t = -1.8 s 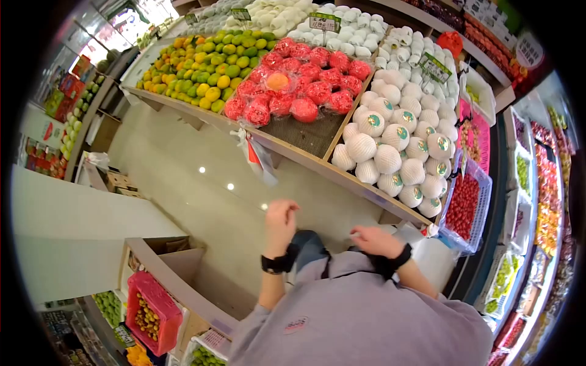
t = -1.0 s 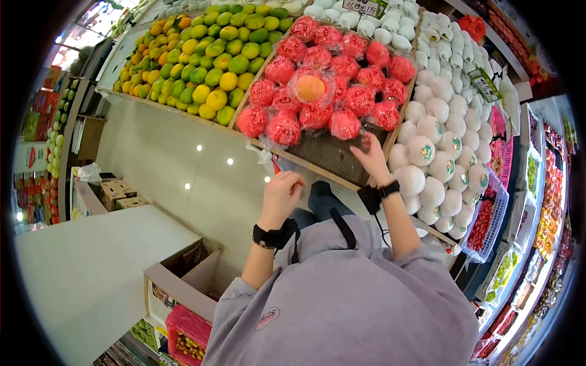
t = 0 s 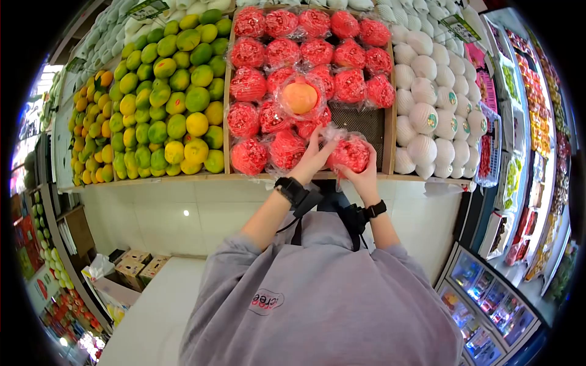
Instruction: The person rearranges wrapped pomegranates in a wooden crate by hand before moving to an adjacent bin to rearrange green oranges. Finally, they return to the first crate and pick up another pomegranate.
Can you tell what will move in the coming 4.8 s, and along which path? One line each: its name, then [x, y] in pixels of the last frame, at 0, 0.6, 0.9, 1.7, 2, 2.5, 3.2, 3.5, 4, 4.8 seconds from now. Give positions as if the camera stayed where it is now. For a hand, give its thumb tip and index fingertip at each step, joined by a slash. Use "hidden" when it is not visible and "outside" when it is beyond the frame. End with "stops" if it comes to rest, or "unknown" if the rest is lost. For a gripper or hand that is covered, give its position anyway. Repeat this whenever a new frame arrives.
pomegranate in red net and plastic wrap: [351, 154] [333, 163] [340, 161] [323, 151] [318, 149] [325, 155] stops
pomegranate in red net and plastic wrap: [379, 91] [379, 91] [379, 91] [379, 91] [379, 91] [377, 90] [365, 121] [342, 119] [347, 121] [347, 121]
left hand: [332, 137]/[327, 129] [316, 146]/[318, 141] [323, 155]/[321, 138] [323, 158]/[313, 147] [330, 155]/[328, 143] [328, 171]/[335, 145] [327, 165]/[332, 143] [329, 170]/[334, 142] stops
right hand: [339, 166]/[361, 142] [331, 184]/[338, 147] [338, 177]/[345, 146] [318, 159]/[333, 140] [313, 163]/[328, 140] [378, 107]/[377, 77] [367, 138]/[367, 108] [341, 134]/[339, 108] [359, 124]/[359, 94] [380, 81]/[378, 56]

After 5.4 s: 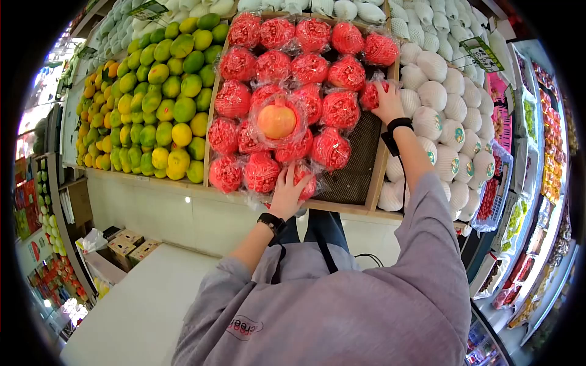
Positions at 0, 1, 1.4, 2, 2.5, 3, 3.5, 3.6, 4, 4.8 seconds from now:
pomegranate in red net and plastic wrap: [374, 95] [366, 172] [327, 189] [326, 185] [335, 189] [332, 183] [332, 184] stops
pomegranate in red net and plastic wrap: [380, 49] [380, 49] [380, 49] [380, 49] [380, 49] [375, 46] [385, 56] [393, 71] [361, 181] [357, 187]
left hand: [301, 200]/[311, 174] [296, 198]/[310, 179] [295, 197]/[308, 180] [296, 202]/[307, 180] [337, 197]/[346, 183] [346, 197]/[350, 188] [345, 196]/[350, 189] [344, 195]/[348, 189] [336, 198]/[342, 189] [337, 203]/[342, 189]
right hand: [375, 107]/[374, 81] [362, 188]/[370, 157] [321, 204]/[326, 177] [324, 198]/[329, 171] [377, 119]/[383, 92] [374, 59]/[371, 34] [383, 75]/[389, 46] [390, 89]/[400, 57] [355, 199]/[368, 167] [347, 200]/[364, 177]

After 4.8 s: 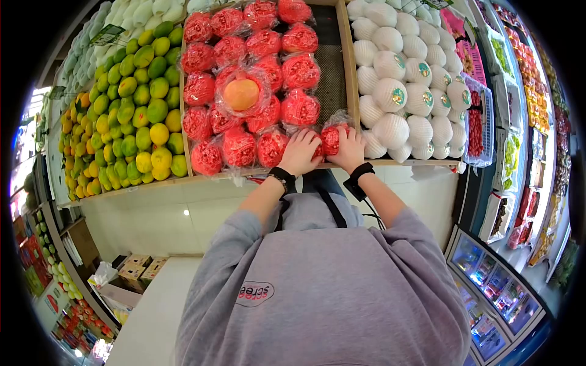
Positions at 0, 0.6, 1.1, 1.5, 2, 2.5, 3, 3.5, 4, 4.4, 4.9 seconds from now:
pomegranate in red net and plastic wrap: [335, 139] [333, 139] [332, 140] [333, 140] [334, 140] [339, 143] [344, 145] [350, 139] [316, 181] [309, 183] [308, 187]
left hand: [318, 158]/[319, 143] [315, 157]/[317, 130] [317, 158]/[318, 134] [316, 158]/[318, 136] [298, 158]/[305, 135] [335, 131]/[324, 120] [351, 137]/[343, 122] [342, 155]/[351, 124] [301, 159]/[313, 147] [290, 186]/[307, 152] [295, 184]/[304, 153]
right hand: [328, 155]/[338, 128] [326, 154]/[339, 129] [329, 158]/[334, 130] [332, 161]/[334, 131] [325, 153]/[329, 132] [361, 147]/[359, 149] [363, 146]/[352, 149] [362, 153]/[357, 136] [330, 178]/[351, 109] [330, 130]/[325, 133] [330, 163]/[318, 148]

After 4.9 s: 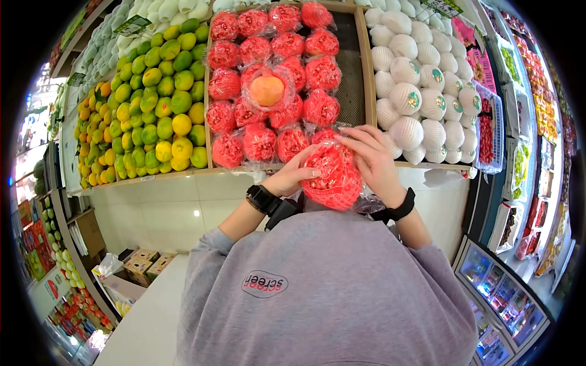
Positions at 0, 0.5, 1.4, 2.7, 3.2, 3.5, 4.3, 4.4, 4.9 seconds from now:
pomegranate in red net and plastic wrap: [331, 175] [336, 169] [373, 152] [297, 152] [302, 144] [340, 146] [364, 137] [365, 139] [367, 134]
left hand: [320, 171]/[328, 145] [325, 162]/[327, 134] [360, 154]/[352, 128] [305, 150]/[302, 118] [298, 152]/[294, 112] [337, 155]/[328, 117] [358, 134]/[349, 129] [360, 135]/[347, 130] [362, 141]/[366, 121]
right hand: [354, 152]/[343, 137] [347, 191]/[357, 145] [384, 152]/[388, 134] [306, 160]/[282, 106] [329, 119]/[313, 109] [371, 125]/[345, 117] [380, 141]/[365, 136] [373, 143]/[363, 138] [367, 136]/[361, 133]

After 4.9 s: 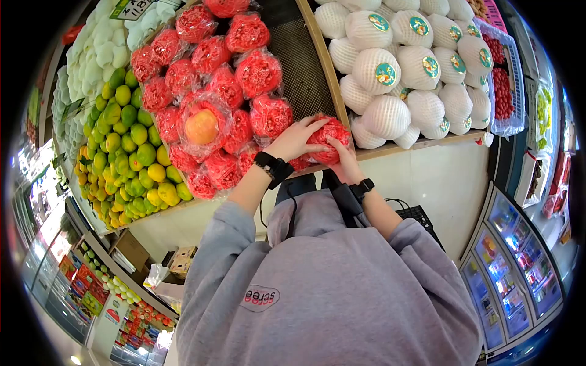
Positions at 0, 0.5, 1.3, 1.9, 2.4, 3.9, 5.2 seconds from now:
pomegranate in red net and plastic wrap: [226, 5] [226, 5] [226, 5] [226, 5] [221, 2] [179, 244] [213, 239]
left hand: [325, 148]/[326, 119] [322, 159]/[321, 128] [302, 139]/[294, 112] [219, 80]/[213, 72] [212, 89]/[192, 79] [169, 254]/[180, 212] [186, 239]/[206, 204]
right hand: [330, 139]/[327, 131] [334, 159]/[337, 144] [316, 145]/[313, 109] [256, 15]/outside [215, 18]/outside [201, 274]/[174, 271] [208, 238]/[201, 227]

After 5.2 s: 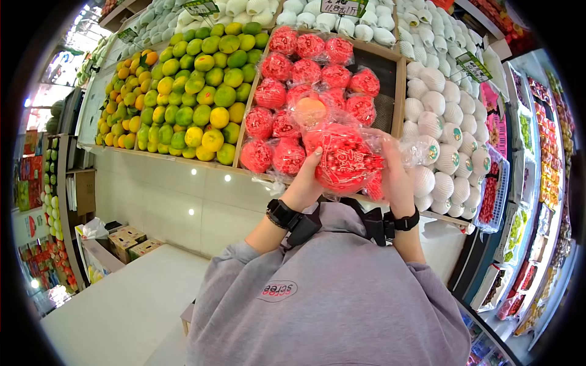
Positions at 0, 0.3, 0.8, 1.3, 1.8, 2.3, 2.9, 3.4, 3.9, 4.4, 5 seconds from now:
pomegranate in red net and plastic wrap: [346, 159] [347, 160] [354, 169] [350, 162] [380, 164] [389, 171] [399, 146] [412, 124] [407, 129] [397, 142] [390, 145]
left hand: [317, 145]/[340, 140] [319, 150]/[341, 140] [347, 169]/[347, 145] [350, 163]/[344, 141] [387, 174]/[375, 146] [390, 181]/[380, 162] [402, 157]/[392, 140] [406, 147]/[402, 112] [403, 152]/[402, 115] [398, 160]/[387, 127] [385, 144]/[377, 137]
right hand: [388, 139]/[372, 135] [394, 142]/[385, 135] [384, 144]/[394, 140] [385, 151]/[364, 149] [398, 167]/[376, 158] [396, 156]/[394, 153] [401, 143]/[396, 139] [421, 144]/[418, 130] [416, 152]/[419, 136] [414, 159]/[426, 136] [385, 155]/[396, 146]

